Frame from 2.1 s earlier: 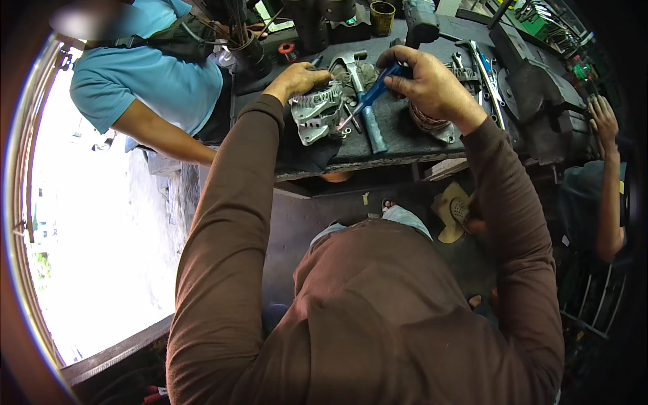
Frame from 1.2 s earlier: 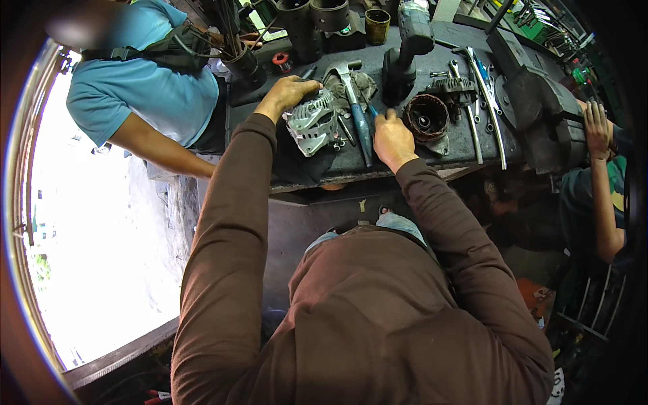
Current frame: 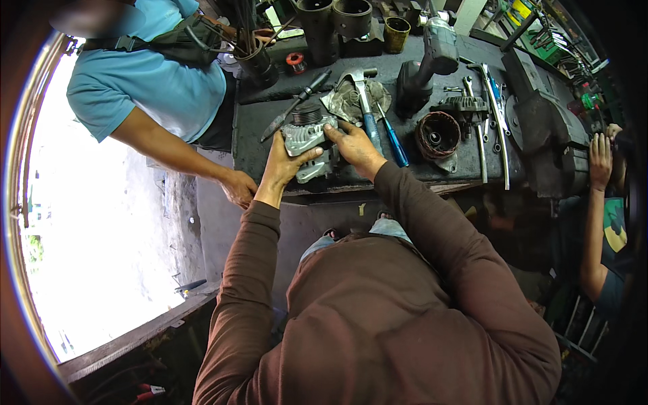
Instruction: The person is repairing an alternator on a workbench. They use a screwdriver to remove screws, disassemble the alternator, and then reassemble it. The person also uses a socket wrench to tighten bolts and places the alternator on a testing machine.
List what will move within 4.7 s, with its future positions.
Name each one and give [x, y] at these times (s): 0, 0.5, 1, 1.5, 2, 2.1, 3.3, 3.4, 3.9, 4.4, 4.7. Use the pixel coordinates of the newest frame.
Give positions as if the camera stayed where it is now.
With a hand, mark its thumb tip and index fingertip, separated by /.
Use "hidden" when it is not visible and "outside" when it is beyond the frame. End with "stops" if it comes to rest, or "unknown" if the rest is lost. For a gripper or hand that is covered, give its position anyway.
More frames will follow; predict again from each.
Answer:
claw hammer with blue grip: [369, 117] [363, 117] [371, 111] [401, 127] [392, 115] [364, 101] [274, 112] [270, 99] [279, 102] [281, 96] [339, 80]
left hand: [320, 151]/[297, 128] [307, 154]/[289, 133] [313, 161]/[288, 135] [316, 155]/[289, 127] [319, 158]/[293, 122] [317, 151]/[298, 121] [318, 142]/[298, 113] [314, 139]/[298, 114] [311, 139]/[301, 116] [312, 136]/[303, 117] [307, 135]/[293, 113]
right hand: [322, 125]/[329, 124] [365, 145]/[375, 125] [356, 117]/[364, 124] [388, 129]/[390, 134] [381, 124]/[391, 124] [357, 115]/[369, 107] [286, 114]/[290, 97] [277, 108]/[279, 92] [282, 110]/[284, 95] [278, 91]/[287, 84] [333, 93]/[347, 84]

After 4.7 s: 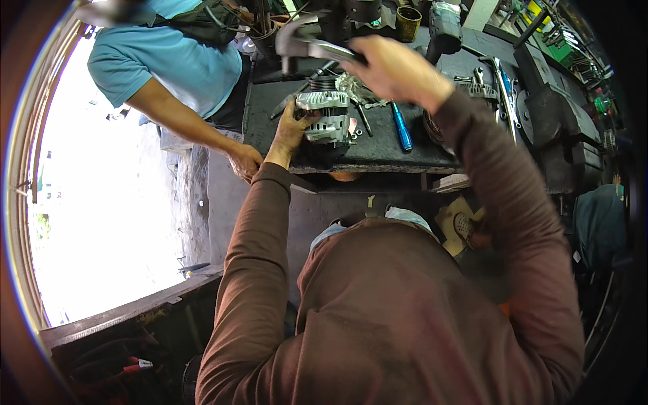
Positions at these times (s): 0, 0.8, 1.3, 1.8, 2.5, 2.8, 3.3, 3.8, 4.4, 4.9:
silver alternator housing with pulley: [326, 113] [322, 115] [321, 115] [323, 114] [322, 115] [322, 115] [322, 116] [322, 115] [319, 125] [328, 134]
claw hammer with blue grip: [350, 57] [373, 126] [393, 120] [380, 123] [387, 116] [395, 118] [370, 122] [399, 116] [389, 86] [395, 97]
left hand: [318, 112]/[306, 92] [315, 111]/[306, 95] [314, 113]/[304, 96] [315, 113]/[305, 96] [315, 114]/[306, 98] [315, 113]/[305, 98] [313, 114]/[304, 98] [314, 114]/[304, 97] [319, 135]/[294, 107] [330, 149]/[304, 116]
right hand: [342, 64]/[356, 59] [362, 131]/[368, 127] [383, 119]/[388, 113] [371, 125]/[377, 119] [378, 118]/[383, 111] [385, 118]/[390, 111] [363, 129]/[370, 124] [390, 117]/[396, 113] [379, 94]/[382, 77] [350, 106]/[348, 127]

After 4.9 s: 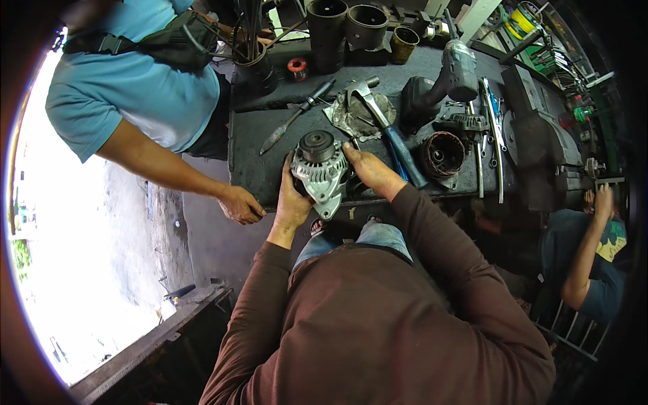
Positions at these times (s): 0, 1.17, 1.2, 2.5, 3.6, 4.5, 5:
silver alternator housing with pulley: [320, 170] [311, 170] [312, 168] [327, 160] [320, 162] [314, 158] [316, 159]
blue-handled screwdriver: [398, 165] hidden hidden [382, 158] [365, 169] [364, 164] [381, 153]
claw hammer with blue grip: [389, 130] [376, 136] stops
left hand: [323, 185]/[294, 150] [309, 155]/[287, 143] [312, 153]/[287, 143] [344, 171]/[335, 136] [343, 170]/[346, 147] [338, 180]/[345, 166] [338, 184]/[344, 166]
right hand: [344, 141]/[338, 159] [378, 161]/[387, 138] [373, 162]/[383, 140] [401, 154]/[392, 142] [371, 182]/[375, 148] [373, 167]/[367, 135] [374, 154]/[375, 127]

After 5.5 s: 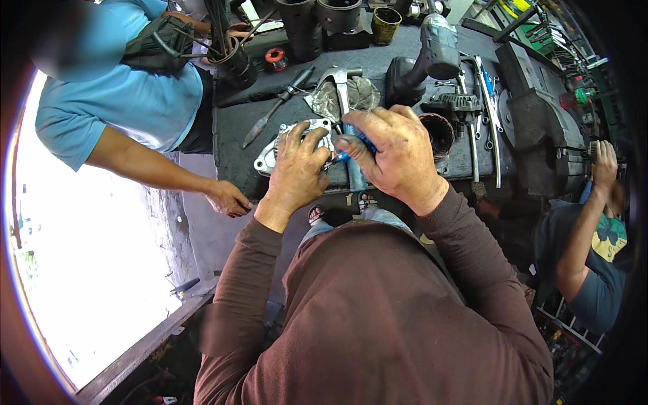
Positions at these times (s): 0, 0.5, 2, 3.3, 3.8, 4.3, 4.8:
left hand: [324, 174]/[328, 156] [324, 174]/[329, 157] [323, 173]/[330, 152] [321, 170]/[334, 132] stops
right hand: [349, 144]/[346, 111] [342, 164]/[333, 134] [324, 157]/[321, 124] [334, 175]/[314, 128] [333, 140]/[335, 108] [341, 153]/[327, 117] [323, 159]/[327, 133]

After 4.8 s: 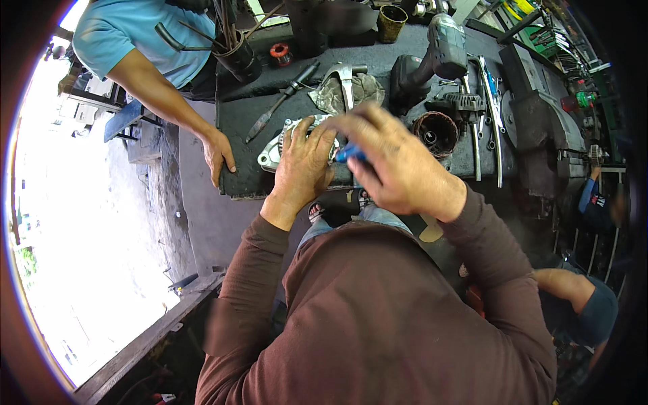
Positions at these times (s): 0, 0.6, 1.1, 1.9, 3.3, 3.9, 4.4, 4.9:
blue-handled screwdriver: [349, 153] [338, 149] [345, 145] [342, 93] [343, 101] [334, 98] [336, 103] [331, 110]
left hand: [326, 164]/[338, 127] [326, 164]/[337, 136] [326, 163]/[338, 120] [335, 117]/[333, 111] [332, 120]/[330, 108] [327, 122]/[323, 112] stops
right hand: [331, 154]/[335, 128] [333, 153]/[339, 130] [354, 153]/[341, 128] [342, 83]/[339, 62] [338, 84]/[349, 63] [330, 96]/[348, 69] [325, 101]/[333, 65] [335, 95]/[346, 78]

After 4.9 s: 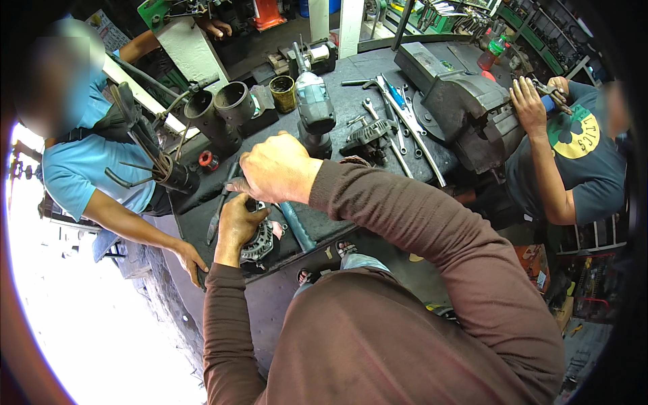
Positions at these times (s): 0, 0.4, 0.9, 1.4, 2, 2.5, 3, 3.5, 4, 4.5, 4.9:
blue-handled screwdriver: [251, 200] [238, 185] [262, 196] [255, 190] [257, 184] [246, 187] [251, 190] [251, 195] [264, 190] [258, 191] [249, 187]
left hand: [260, 207]/[256, 200] [260, 207]/[254, 203] [264, 209]/[263, 201] [271, 204]/[259, 200] [266, 204]/[259, 200] [263, 205]/[259, 199] [264, 206]/[259, 202] [270, 204]/[266, 197] [274, 201]/[269, 197] [251, 192]/[242, 174] [264, 225]/[231, 217]
right hand: [248, 188]/[253, 168] [243, 189]/[244, 162] [254, 191]/[247, 173] [244, 176]/[256, 160] [258, 180]/[254, 152] [240, 190]/[236, 162] [251, 185]/[250, 157] [241, 192]/[234, 167] [254, 180]/[265, 157] [249, 183]/[255, 160] [241, 182]/[250, 162]

